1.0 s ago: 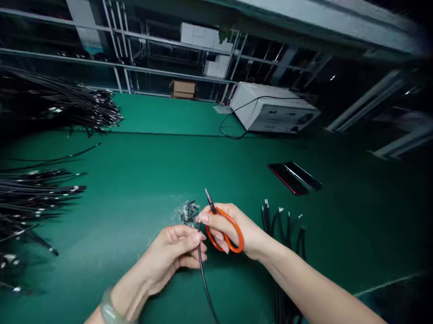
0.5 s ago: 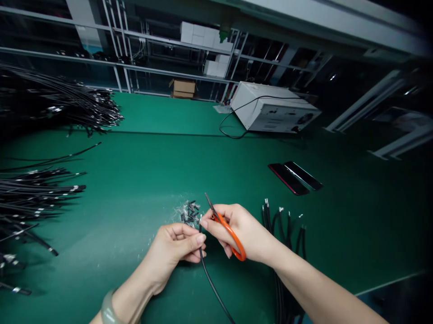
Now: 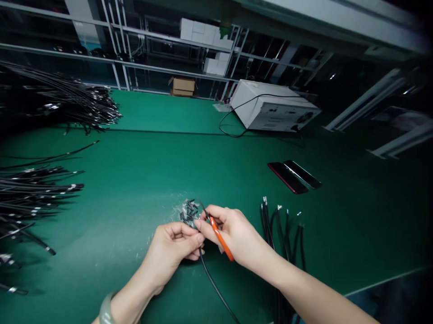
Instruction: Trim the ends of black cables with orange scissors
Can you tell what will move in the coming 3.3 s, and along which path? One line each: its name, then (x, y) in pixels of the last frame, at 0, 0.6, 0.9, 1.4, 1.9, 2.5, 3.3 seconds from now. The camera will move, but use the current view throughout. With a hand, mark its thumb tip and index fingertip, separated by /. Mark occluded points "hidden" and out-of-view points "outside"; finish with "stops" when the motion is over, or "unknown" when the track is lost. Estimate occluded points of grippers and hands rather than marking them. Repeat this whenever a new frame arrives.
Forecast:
orange-handled scissors: (218, 233) (220, 235) (218, 232) (224, 233) (220, 231) (212, 231) (220, 220)
black cable: (211, 280) (209, 280) (209, 280) (212, 281) (213, 282) (212, 279) (208, 271)
right hand: (202, 225)/(207, 228) (214, 225)/(219, 224) (216, 222)/(220, 225) (214, 225)/(222, 220) (215, 223)/(222, 225) (196, 221)/(204, 225) (203, 218)/(200, 222)

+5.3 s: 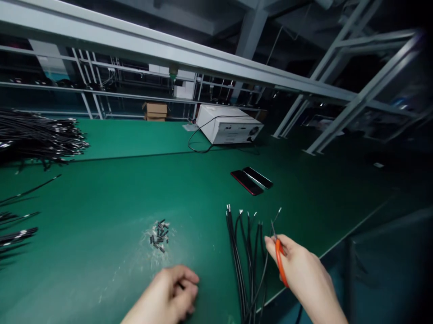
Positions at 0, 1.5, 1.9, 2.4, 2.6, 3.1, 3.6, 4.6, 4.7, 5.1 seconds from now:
orange-handled scissors: (279, 255) (170, 225) (173, 242) (172, 241) (176, 237) (185, 249) (184, 244) (178, 235) (178, 235) (181, 240)
black cable: (263, 274) (249, 243) stops
black cable: hidden (165, 270) (168, 272) (169, 275) (168, 278) (168, 285) (166, 288) (167, 287) (165, 287) (163, 288)
left hand: (199, 284)/(197, 281) (163, 241)/(164, 246) (162, 241)/(165, 250) (162, 242)/(164, 248) (162, 242)/(164, 250) (162, 244)/(168, 250) (164, 244)/(167, 252) (162, 243)/(166, 248) (162, 244)/(168, 248) (164, 252)/(172, 259)
right hand: (265, 238)/(274, 250) (152, 232)/(160, 220) (164, 233)/(165, 229) (167, 237)/(164, 228) (167, 235)/(165, 226) (173, 260)/(183, 239) (176, 243)/(184, 238) (161, 234)/(163, 236) (160, 237)/(162, 239) (164, 237)/(168, 251)

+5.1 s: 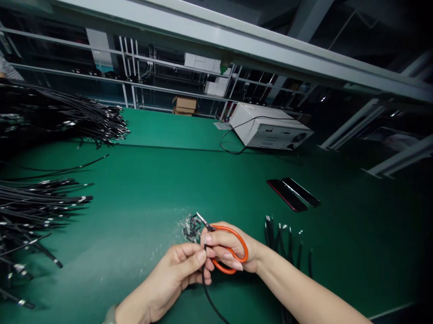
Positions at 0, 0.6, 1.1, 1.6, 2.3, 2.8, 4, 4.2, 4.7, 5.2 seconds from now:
orange-handled scissors: (224, 245) (225, 256) (222, 252) (220, 250) (219, 244) (221, 250) (221, 247) (221, 247) (220, 244) (219, 250)
left hand: (208, 253)/(212, 261) (205, 246)/(197, 252) (206, 247)/(198, 255) (204, 248)/(197, 254) (205, 246)/(201, 251) (206, 251)/(197, 248) (206, 251)/(199, 254) (205, 252)/(199, 254) (206, 248)/(200, 247) (205, 246)/(200, 246)
right hand: (206, 237)/(209, 252) (212, 260)/(223, 242) (210, 253)/(221, 244) (216, 244)/(222, 245) (201, 238)/(201, 242) (204, 246)/(207, 245) (211, 251)/(220, 242) (212, 247)/(220, 242) (202, 239)/(202, 238) (204, 240)/(211, 246)

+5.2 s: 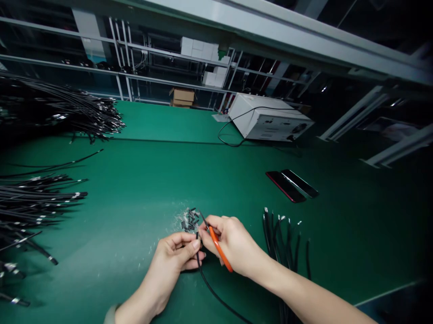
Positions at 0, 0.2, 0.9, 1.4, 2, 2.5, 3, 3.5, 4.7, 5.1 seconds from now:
orange-handled scissors: (217, 243) (219, 241) (218, 240) (220, 240) (231, 254) (318, 242) (317, 246) (319, 254) (255, 248) (226, 239)
black cable: (208, 285) (208, 285) (207, 289) (204, 290) (214, 292) (300, 285) (292, 260) hidden hidden hidden
black cable: hidden hidden hidden hidden hidden hidden hidden (261, 276) hidden (206, 272)
black cable: hidden hidden hidden hidden hidden hidden hidden (249, 241) (252, 226) (245, 217)
left hand: (203, 239)/(199, 239) (203, 241)/(201, 239) (200, 244)/(204, 243) (202, 245)/(205, 245) (210, 254)/(207, 252) (237, 297)/(229, 280) (280, 257)/(272, 258) (276, 263)/(250, 255) unknown
right hand: (202, 233)/(209, 239) (203, 232)/(206, 234) (211, 235)/(215, 233) (216, 233)/(219, 235) (214, 243)/(214, 241) (303, 224)/(302, 230) (309, 230)/(305, 231) (315, 244)/(325, 239) (265, 243)/(260, 238) (216, 229)/(217, 223)

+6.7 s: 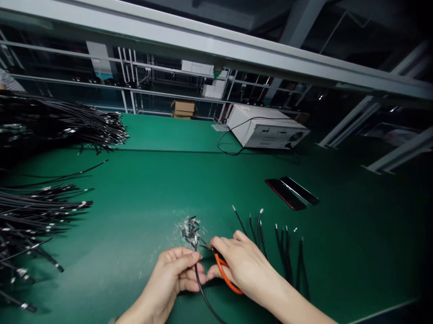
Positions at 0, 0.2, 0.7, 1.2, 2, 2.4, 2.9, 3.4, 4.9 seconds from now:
orange-handled scissors: (221, 266) (220, 266) (220, 256) (219, 258) (224, 249) (227, 249) (225, 255) (221, 258) (221, 252)
black cable: (202, 291) (201, 290) (198, 292) (199, 295) (199, 293) (202, 295) (203, 297) (204, 296) (201, 300)
left hand: (201, 252)/(199, 259) (202, 252)/(200, 260) (201, 253)/(196, 258) (202, 252)/(196, 257) (205, 255)/(198, 261) (207, 265)/(213, 271) (210, 260)/(198, 265) (208, 258)/(197, 262) (204, 254)/(199, 261)
right hand: (209, 271)/(219, 254) (208, 270)/(218, 254) (211, 254)/(220, 250) (212, 249)/(218, 247) (204, 248)/(202, 248) (211, 252)/(207, 257) (204, 251)/(204, 248) (205, 256)/(204, 252) (212, 257)/(222, 247)

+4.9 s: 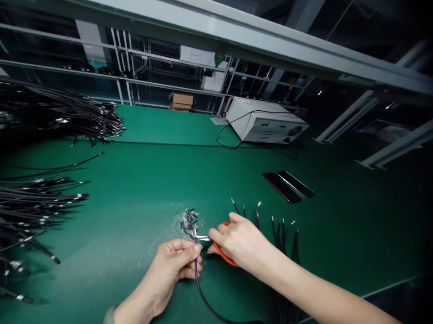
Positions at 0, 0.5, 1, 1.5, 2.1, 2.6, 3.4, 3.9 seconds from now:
orange-handled scissors: (220, 243) (218, 240) (219, 236) (220, 238) (219, 235) (218, 248) (227, 261) (304, 277)
black cable: (200, 289) (200, 287) (198, 287) (197, 287) (200, 286) (201, 290) (201, 287) (283, 256)
left hand: (203, 245)/(198, 252) (201, 243)/(198, 246) (202, 245)/(196, 248) (202, 246)/(196, 248) (201, 244)/(197, 246) (202, 245)/(201, 249) (200, 242)/(196, 246) (230, 257)/(223, 251)
right hand: (210, 249)/(220, 239) (209, 236)/(218, 232) (202, 235)/(200, 239) (201, 240)/(199, 241) (201, 233)/(202, 235) (207, 246)/(216, 237) (209, 261)/(216, 255) (279, 251)/(276, 246)

